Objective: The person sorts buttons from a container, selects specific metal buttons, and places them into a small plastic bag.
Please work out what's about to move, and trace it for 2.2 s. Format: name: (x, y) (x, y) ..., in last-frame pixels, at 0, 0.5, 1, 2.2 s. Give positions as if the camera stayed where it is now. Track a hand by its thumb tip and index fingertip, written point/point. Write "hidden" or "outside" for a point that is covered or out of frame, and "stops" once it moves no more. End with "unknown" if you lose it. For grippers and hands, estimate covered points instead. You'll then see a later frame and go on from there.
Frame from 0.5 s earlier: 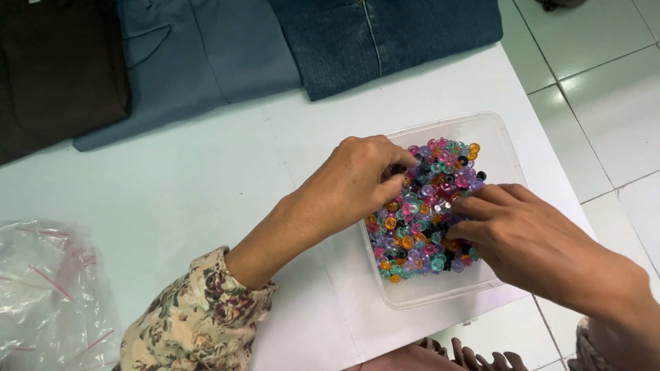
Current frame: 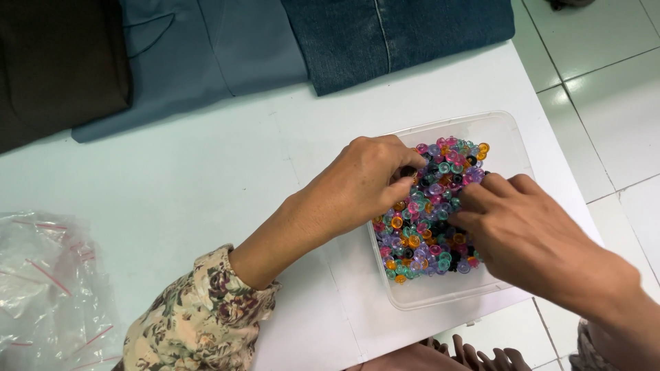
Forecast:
right hand: (487, 232)/(464, 232) (461, 204)/(442, 185) (450, 173)/(453, 182) (491, 217)/(430, 176)

